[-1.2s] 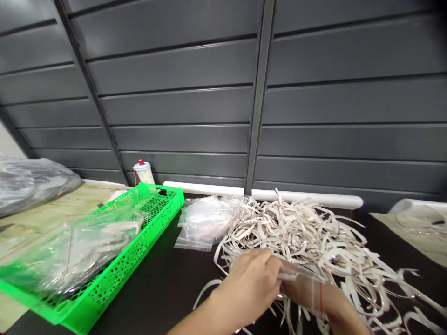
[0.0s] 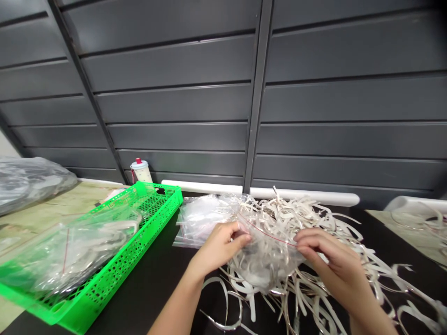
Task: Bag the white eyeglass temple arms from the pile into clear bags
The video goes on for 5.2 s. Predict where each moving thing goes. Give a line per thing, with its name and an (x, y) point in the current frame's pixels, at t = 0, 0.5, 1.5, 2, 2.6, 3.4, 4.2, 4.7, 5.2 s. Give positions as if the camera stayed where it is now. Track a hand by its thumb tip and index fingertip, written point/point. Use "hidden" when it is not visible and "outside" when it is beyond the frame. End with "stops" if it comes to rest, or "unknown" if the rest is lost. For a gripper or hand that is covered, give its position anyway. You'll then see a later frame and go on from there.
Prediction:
clear zip bag: (265, 253) (250, 232) (270, 238) (266, 240) (268, 253) (284, 247) (279, 261) (131, 205) (131, 214)
bunch of white temple arms: (263, 262) (248, 245) (264, 247) (254, 242) (254, 254) (260, 247) (265, 271) (134, 210) (134, 220)
left hand: (250, 237)/(248, 243) (234, 212)/(232, 220) (246, 221)/(243, 227) (235, 225)/(231, 234) (232, 233)/(231, 248) (236, 228)/(236, 242) (245, 258)/(241, 258) (129, 190)/(128, 188) (160, 206)/(154, 197)
right hand: (302, 247)/(301, 254) (269, 234)/(264, 242) (284, 226)/(278, 235) (274, 242)/(271, 252) (278, 244)/(284, 258) (280, 237)/(277, 239) (282, 228)/(275, 238) (307, 232)/(295, 228) (309, 226)/(299, 229)

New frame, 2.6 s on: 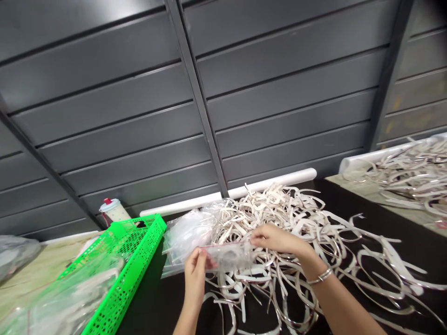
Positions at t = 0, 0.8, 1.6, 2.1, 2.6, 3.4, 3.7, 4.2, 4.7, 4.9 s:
clear zip bag: (229, 257) (229, 247) (234, 261) (97, 257) (97, 271) stops
bunch of white temple arms: (230, 260) (230, 251) (238, 273) (106, 260) (104, 273) stops
bunch of white temple arms: hidden hidden hidden hidden hidden (225, 242) (190, 225) (193, 223) (227, 244) (235, 246)
left hand: (206, 247)/(210, 262) (206, 241)/(212, 254) (217, 268)/(218, 269) (92, 243)/(92, 240) (131, 247)/(123, 239) (225, 228)/(233, 226) (196, 225)/(206, 223) (194, 224)/(209, 226) (222, 233)/(238, 244) (235, 252)/(247, 261)
right hand: (251, 241)/(258, 252) (248, 234)/(247, 238) (240, 228)/(241, 238) (260, 224)/(255, 223) (263, 218)/(260, 221) (232, 247)/(228, 246) (239, 229)/(238, 225) (248, 216)/(249, 220) (244, 226)/(245, 226) (240, 228)/(242, 228)

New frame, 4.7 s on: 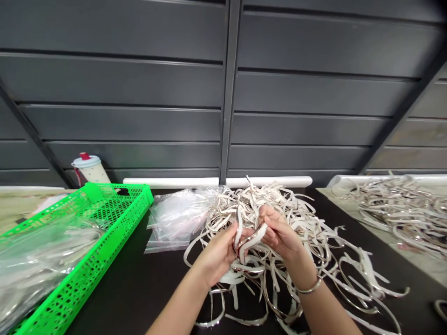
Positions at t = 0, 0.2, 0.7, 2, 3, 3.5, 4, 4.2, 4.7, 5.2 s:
bunch of white temple arms: (240, 233) (252, 236) (220, 213) (192, 210) (201, 206) (207, 206) (231, 215) (227, 214) (227, 212) (225, 211)
left hand: (239, 220)/(253, 235) (261, 244)/(265, 254) (230, 223)/(234, 239) (204, 219)/(211, 233) (212, 214)/(218, 222) (215, 220)/(223, 210) (237, 228)/(240, 225) (235, 226)/(236, 221) (236, 226)/(235, 224) (233, 226)/(232, 222)
right hand: (263, 217)/(262, 217) (260, 219)/(257, 219) (268, 199)/(270, 195) (263, 221)/(254, 222) (231, 227)/(224, 219) (255, 210)/(250, 217) (239, 254)/(233, 254) (243, 249)/(233, 248) (257, 216)/(247, 216) (247, 222)/(248, 224)

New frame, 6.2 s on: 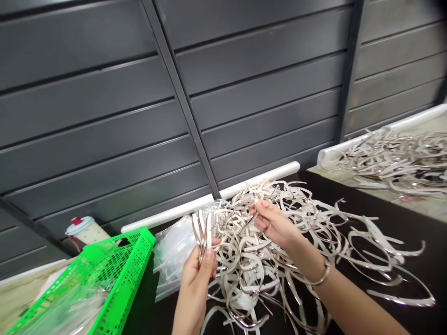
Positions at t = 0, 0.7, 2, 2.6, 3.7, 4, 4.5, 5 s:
bunch of white temple arms: (203, 235) (210, 244) (233, 244) (233, 239) (227, 245) (230, 246) (227, 245) (214, 237)
left hand: (212, 247)/(218, 243) (229, 262)/(227, 256) (246, 272)/(247, 288) (237, 260)/(240, 290) (237, 269)/(244, 273) (241, 271)/(246, 271) (238, 270)/(243, 273) (225, 258)/(231, 257)
right hand: (253, 206)/(251, 212) (225, 281)/(230, 290) (236, 269)/(245, 264) (234, 257)/(239, 261) (266, 208)/(261, 204) (260, 216)/(261, 214) (268, 194)/(266, 198) (278, 196)/(272, 183)

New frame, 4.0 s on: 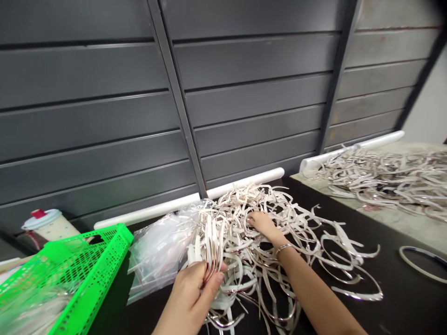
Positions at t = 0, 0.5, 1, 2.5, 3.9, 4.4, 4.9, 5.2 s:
bunch of white temple arms: (212, 247) (210, 246) (197, 237) hidden (244, 259) (297, 209) (303, 206) (310, 212)
left hand: (221, 272)/(227, 272) (219, 271)/(224, 273) (206, 258)/(213, 258) unknown
right hand: (244, 218)/(246, 216) (253, 197)/(251, 201) (263, 199)/(259, 186) (218, 269)/(214, 287) (227, 294)/(201, 296) (288, 204)/(284, 226) (289, 219)/(286, 216) (275, 232)/(273, 226)

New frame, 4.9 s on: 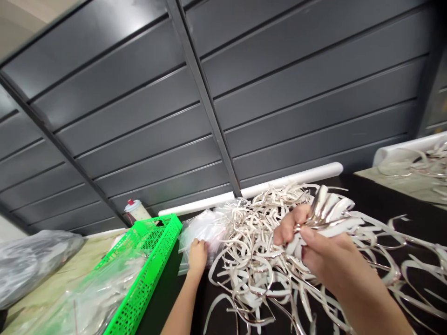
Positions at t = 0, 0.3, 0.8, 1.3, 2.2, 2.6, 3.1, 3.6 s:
bunch of white temple arms: (325, 216) (337, 224) (287, 224) (271, 242) (264, 247) (259, 253) (278, 246) (303, 266)
clear zip bag: (204, 235) (205, 234) (227, 215) (232, 245) (229, 263) (225, 266) (231, 255) (220, 254)
left hand: (209, 245)/(206, 240) (207, 240)/(204, 236) (225, 237)/(229, 241) (244, 267)/(236, 234) (235, 259)/(242, 258) (234, 265)/(235, 241) (225, 260)/(235, 249) (218, 250)/(222, 247)
right hand: (304, 228)/(302, 225) (290, 240)/(288, 233) (245, 242)/(246, 233) (238, 254)/(232, 245) (235, 266)/(241, 271) (237, 268)/(230, 274) (249, 251)/(247, 255) (246, 267)/(246, 274)

